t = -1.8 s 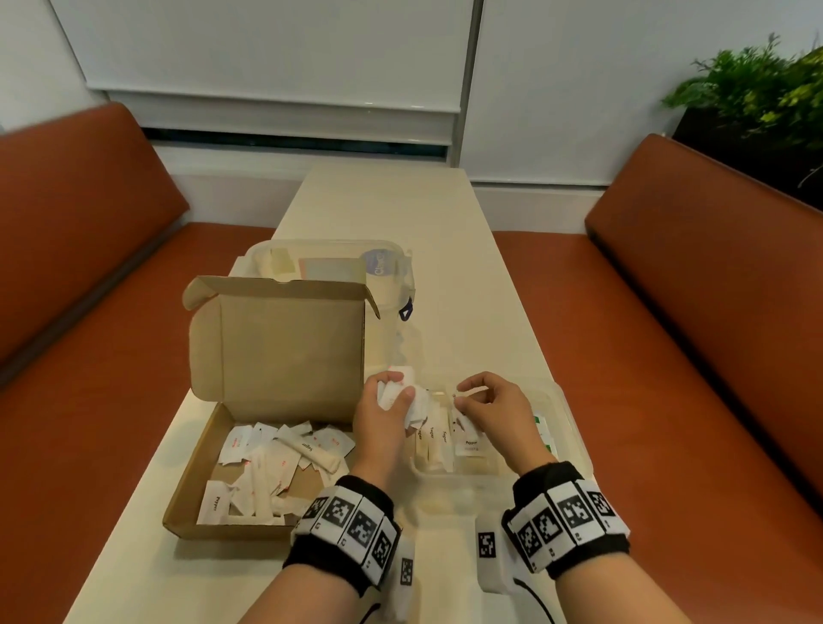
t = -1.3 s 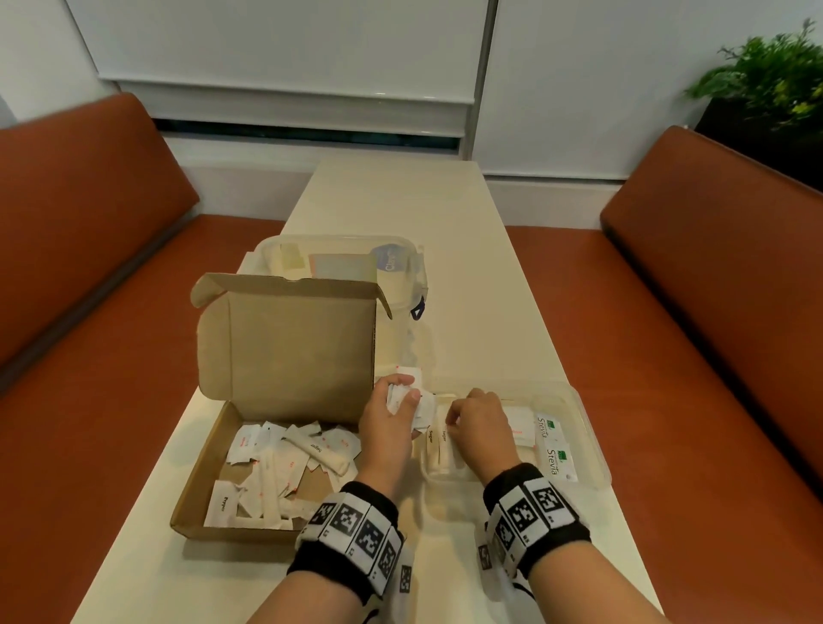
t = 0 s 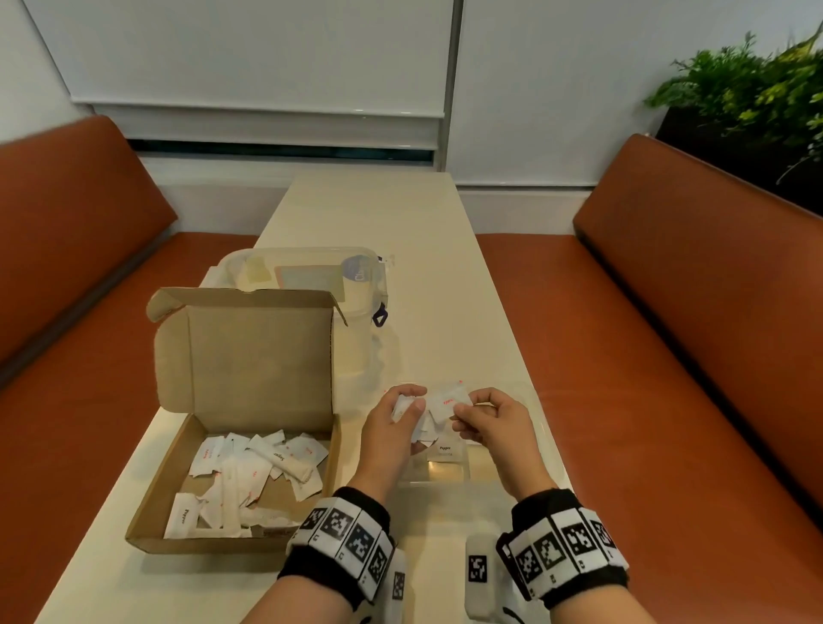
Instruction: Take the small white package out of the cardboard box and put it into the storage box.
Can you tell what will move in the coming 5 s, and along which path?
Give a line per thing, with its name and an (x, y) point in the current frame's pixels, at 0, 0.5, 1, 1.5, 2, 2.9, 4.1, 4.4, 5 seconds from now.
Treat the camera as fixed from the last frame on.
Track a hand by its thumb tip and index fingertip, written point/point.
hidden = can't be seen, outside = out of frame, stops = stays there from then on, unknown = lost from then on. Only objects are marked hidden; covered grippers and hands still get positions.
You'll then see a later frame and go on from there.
bunch of small white packets: (418, 419) (435, 427) (415, 421) (416, 423) (423, 425) (421, 425) (422, 429) (425, 427) (418, 429)
small white packet with red print: (447, 401) (450, 392) (475, 426) (473, 426) hidden hidden hidden hidden hidden
left hand: (419, 396)/(427, 391) (438, 401)/(440, 406) (408, 403)/(418, 395) (410, 403)/(421, 397) (417, 407)/(422, 387) (432, 412)/(423, 391) (425, 400)/(431, 392) (435, 404)/(433, 405) (436, 411)/(434, 407)
right hand: (457, 406)/(461, 404) (456, 399)/(460, 398) (488, 410)/(477, 414) (481, 424)/(478, 417) (436, 405)/(444, 421) (435, 417)/(448, 401) (452, 403)/(457, 404) (446, 406)/(455, 411) (452, 396)/(459, 395)

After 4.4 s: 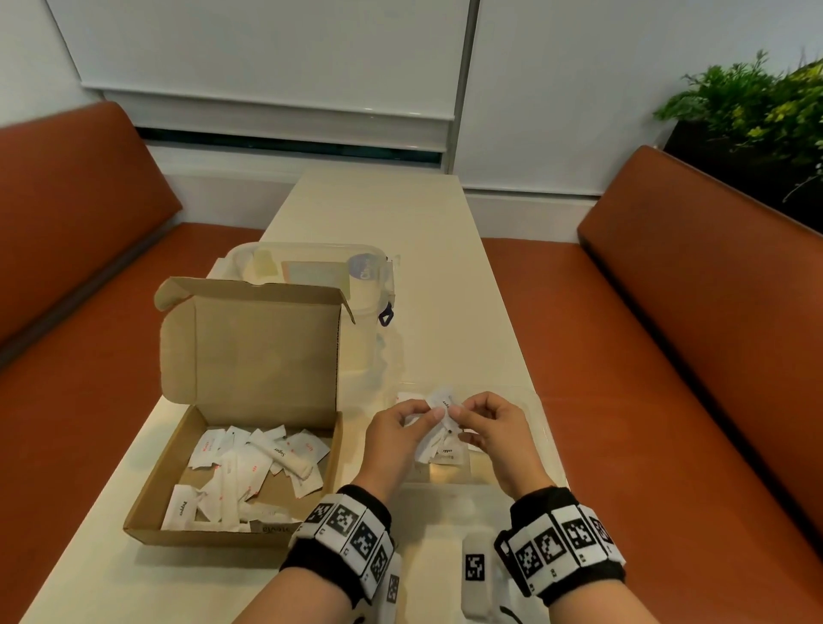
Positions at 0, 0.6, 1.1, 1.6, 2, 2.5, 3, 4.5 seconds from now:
bunch of small white packets: (428, 428) (422, 431) (407, 431) (404, 428) (406, 430) (424, 428) (418, 423) (401, 424)
small white packet with black print: (444, 405) (449, 395) (444, 417) (440, 432) (439, 432) hidden hidden hidden
small white packet with red print: hidden hidden hidden hidden hidden (418, 406) (449, 393) (440, 429)
left hand: (440, 406)/(438, 407) (441, 413)/(438, 409) (406, 405)/(411, 399) (400, 403)/(409, 395) (404, 408)/(415, 402) (431, 414)/(415, 384) (416, 405)/(412, 391) (393, 405)/(399, 401)
right hand: (451, 408)/(459, 414) (456, 398)/(463, 398) (454, 418)/(456, 418) (450, 435)/(445, 437) (445, 444)/(449, 439) (428, 389)/(423, 398) (469, 385)/(460, 392) (442, 436)/(441, 437)

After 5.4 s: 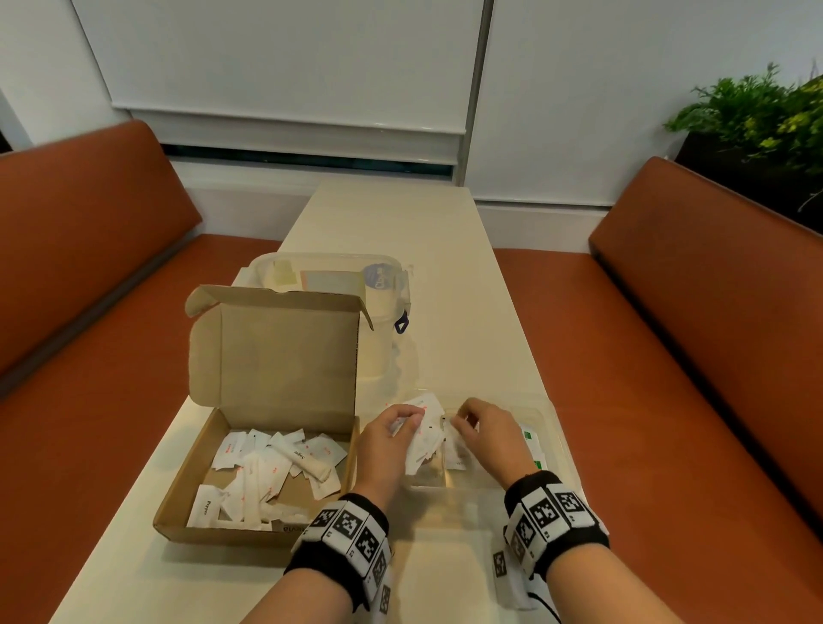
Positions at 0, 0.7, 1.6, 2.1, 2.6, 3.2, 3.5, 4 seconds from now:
bunch of small white packets: (423, 430) (431, 447) (424, 438) stops
small white packet with red print: hidden (450, 426) (458, 456) (457, 444) (455, 445) (454, 452) (454, 450) (460, 454)
right hand: (451, 417)/(456, 420) (447, 405)/(441, 387) (462, 443)/(459, 442) (464, 455)/(459, 454) (472, 465)/(467, 453) (472, 455)/(466, 449) (474, 451)/(470, 447) (480, 417)/(482, 415)

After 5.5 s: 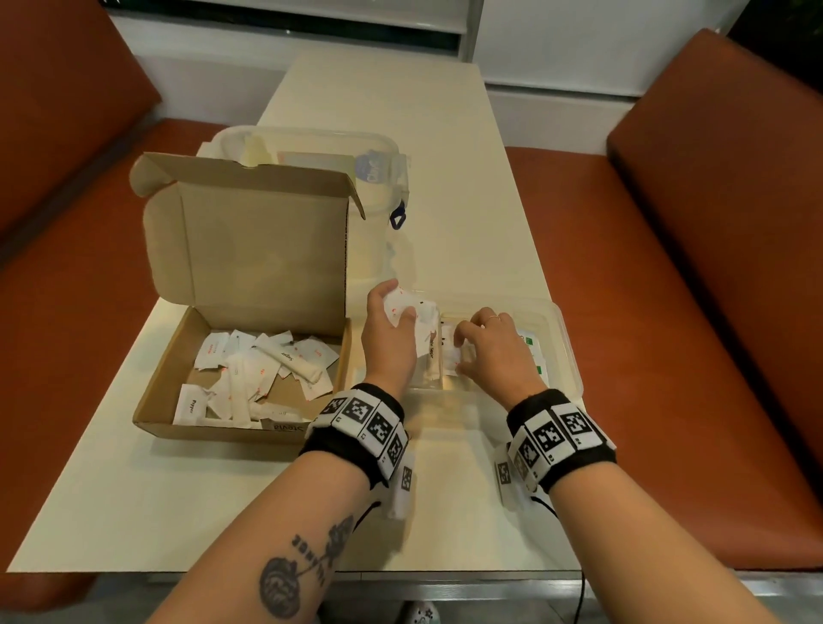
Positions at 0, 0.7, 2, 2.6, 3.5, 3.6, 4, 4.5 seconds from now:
right hand: (459, 363)/(458, 342) (475, 336)/(479, 333) (454, 356)/(459, 339) (459, 340)/(463, 343) (461, 336)/(461, 337) (470, 321)/(469, 324) (505, 336)/(503, 339) (498, 353)/(499, 345)

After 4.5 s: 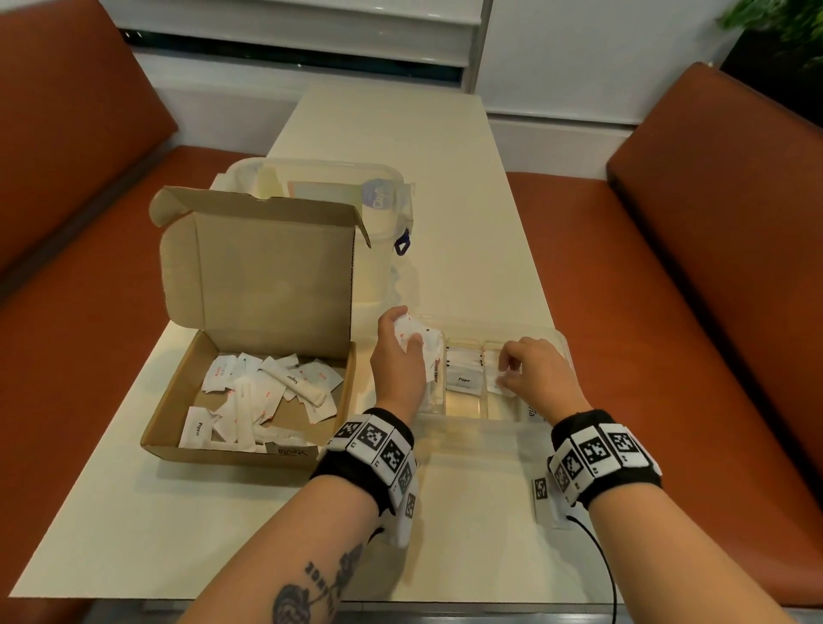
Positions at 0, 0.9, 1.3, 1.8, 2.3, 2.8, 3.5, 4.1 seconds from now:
bunch of small white packets: (419, 344) (435, 351) (437, 351) (453, 357) (451, 359) (446, 354) stops
small white packet with red print: hidden hidden hidden (465, 351) (462, 344) (490, 345) (494, 371) hidden
left hand: (412, 333)/(404, 304) (432, 337)/(427, 308) (421, 342)/(426, 310) (448, 333)/(460, 326) (456, 339)/(456, 345) (432, 337)/(444, 328) (428, 337)/(439, 325) (423, 334)/(444, 329)
right hand: (501, 378)/(501, 370) (454, 345)/(459, 346) (442, 381)/(458, 358) (468, 358)/(476, 354) (473, 350)/(469, 361) (503, 343)/(502, 339) (506, 378)/(501, 372) (483, 350)/(485, 354)

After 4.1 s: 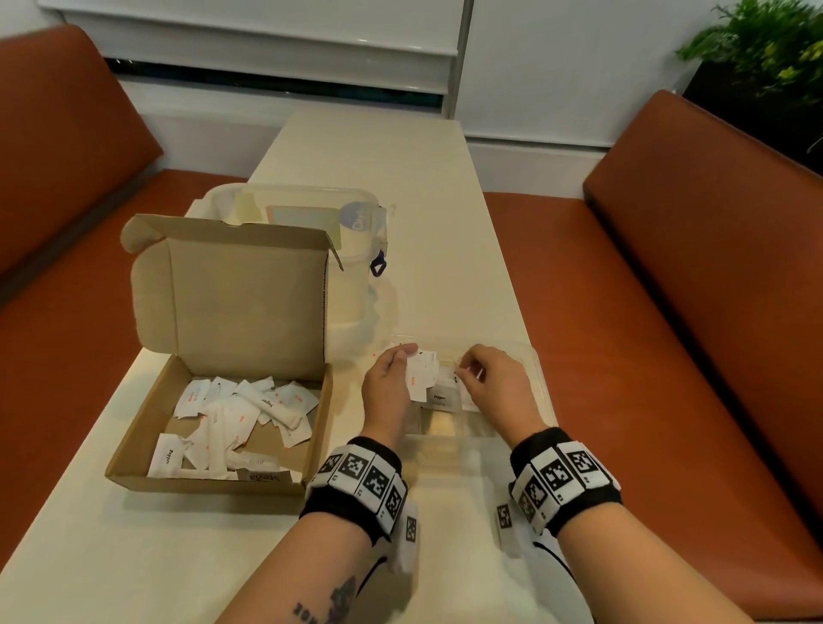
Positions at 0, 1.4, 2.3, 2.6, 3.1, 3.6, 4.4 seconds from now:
small white packet with black print: hidden hidden hidden (444, 364) (444, 364) (448, 354) (435, 387)
left hand: (398, 354)/(419, 349) (410, 359)/(415, 347) (418, 359)/(422, 355) (431, 359)/(434, 367) (430, 355)/(436, 356) (393, 352)/(401, 339) (389, 351)/(394, 337)
right hand: (458, 369)/(460, 373) (478, 376)/(482, 373) (482, 387)/(481, 385) (449, 345)/(447, 363) (450, 351)/(450, 352) (464, 353)/(460, 352) (445, 395)/(444, 395)

